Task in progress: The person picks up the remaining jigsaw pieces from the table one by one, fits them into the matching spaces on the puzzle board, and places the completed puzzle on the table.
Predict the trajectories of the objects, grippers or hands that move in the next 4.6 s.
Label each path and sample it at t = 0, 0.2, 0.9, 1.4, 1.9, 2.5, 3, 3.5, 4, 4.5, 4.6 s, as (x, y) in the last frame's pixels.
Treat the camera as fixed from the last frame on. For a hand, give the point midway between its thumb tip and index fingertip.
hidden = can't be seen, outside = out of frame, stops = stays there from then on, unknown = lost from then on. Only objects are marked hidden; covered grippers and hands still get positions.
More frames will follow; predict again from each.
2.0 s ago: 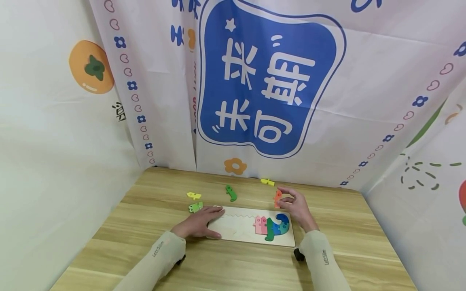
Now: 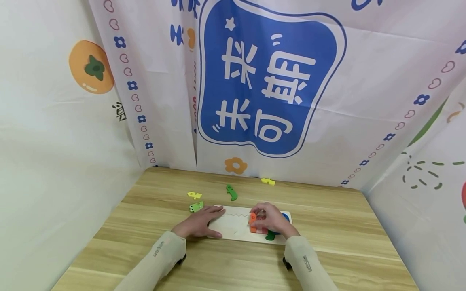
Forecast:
right hand: (244, 218) (245, 219) (246, 221) (247, 221) (254, 216) (281, 226) unknown

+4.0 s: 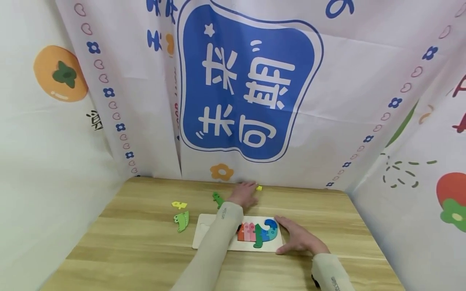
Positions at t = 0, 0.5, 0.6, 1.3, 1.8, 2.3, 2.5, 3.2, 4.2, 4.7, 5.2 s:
yellow puzzle piece: (258, 188) (257, 190) (257, 192) (242, 205) (237, 204) (236, 205) (238, 205) (229, 196) (224, 195) stops
left hand: (251, 191) (250, 194) (248, 195) (233, 207) (228, 203) (226, 204) (228, 202) (225, 192) (223, 192) (220, 189) (217, 189)

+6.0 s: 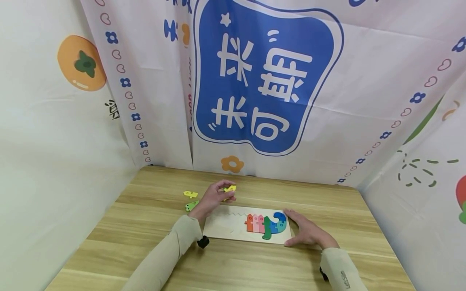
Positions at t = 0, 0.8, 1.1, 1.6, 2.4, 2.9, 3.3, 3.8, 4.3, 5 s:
yellow puzzle piece: (230, 189) (231, 195) (231, 197) (233, 197) (234, 200) (240, 218) (243, 222) stops
left hand: (229, 188) (230, 193) (230, 195) (231, 196) (230, 200) (235, 214) (237, 217) (239, 217) (239, 219) (239, 222)

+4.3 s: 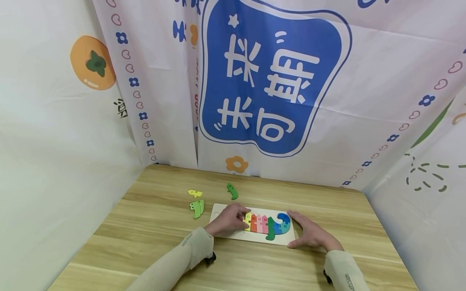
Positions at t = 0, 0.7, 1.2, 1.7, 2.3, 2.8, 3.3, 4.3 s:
green crocodile leg puzzle piece: (233, 192) (233, 192) (233, 192) (233, 192) (233, 192) (233, 192) (233, 192) (238, 200)
left hand: (243, 218) (244, 221) (242, 219) (222, 217) (219, 215) (224, 191) (228, 190) (233, 199)

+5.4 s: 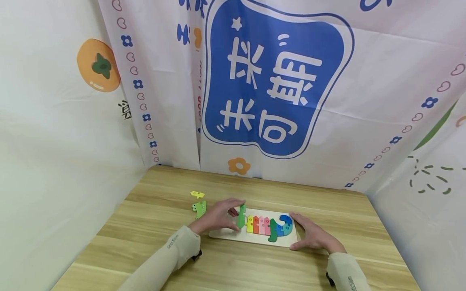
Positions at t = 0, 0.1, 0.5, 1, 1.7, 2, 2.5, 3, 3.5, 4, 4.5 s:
green crocodile leg puzzle piece: (242, 216) (242, 218) (243, 223) stops
small lime-yellow puzzle piece: (198, 195) (198, 195) (198, 195) (198, 195) (198, 195) (198, 195) (198, 195) (198, 195) (199, 195) (208, 199) (208, 197)
left hand: (237, 216) (237, 218) (238, 223) (239, 223) (238, 225) (239, 225) (239, 225) (232, 216) (198, 191) (206, 198) (203, 195)

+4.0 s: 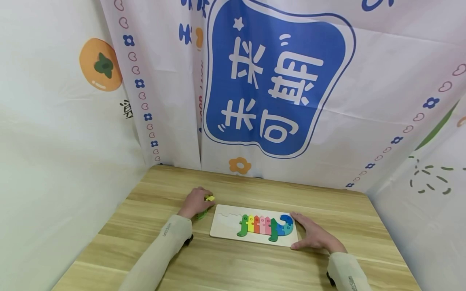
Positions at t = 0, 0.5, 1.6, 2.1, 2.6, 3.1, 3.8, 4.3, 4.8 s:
small lime-yellow puzzle piece: (209, 198) (209, 196) (222, 195) (225, 200) (233, 215) (238, 220) stops
left hand: (207, 198) (204, 194) (216, 193) (220, 199) (229, 213) (234, 219) stops

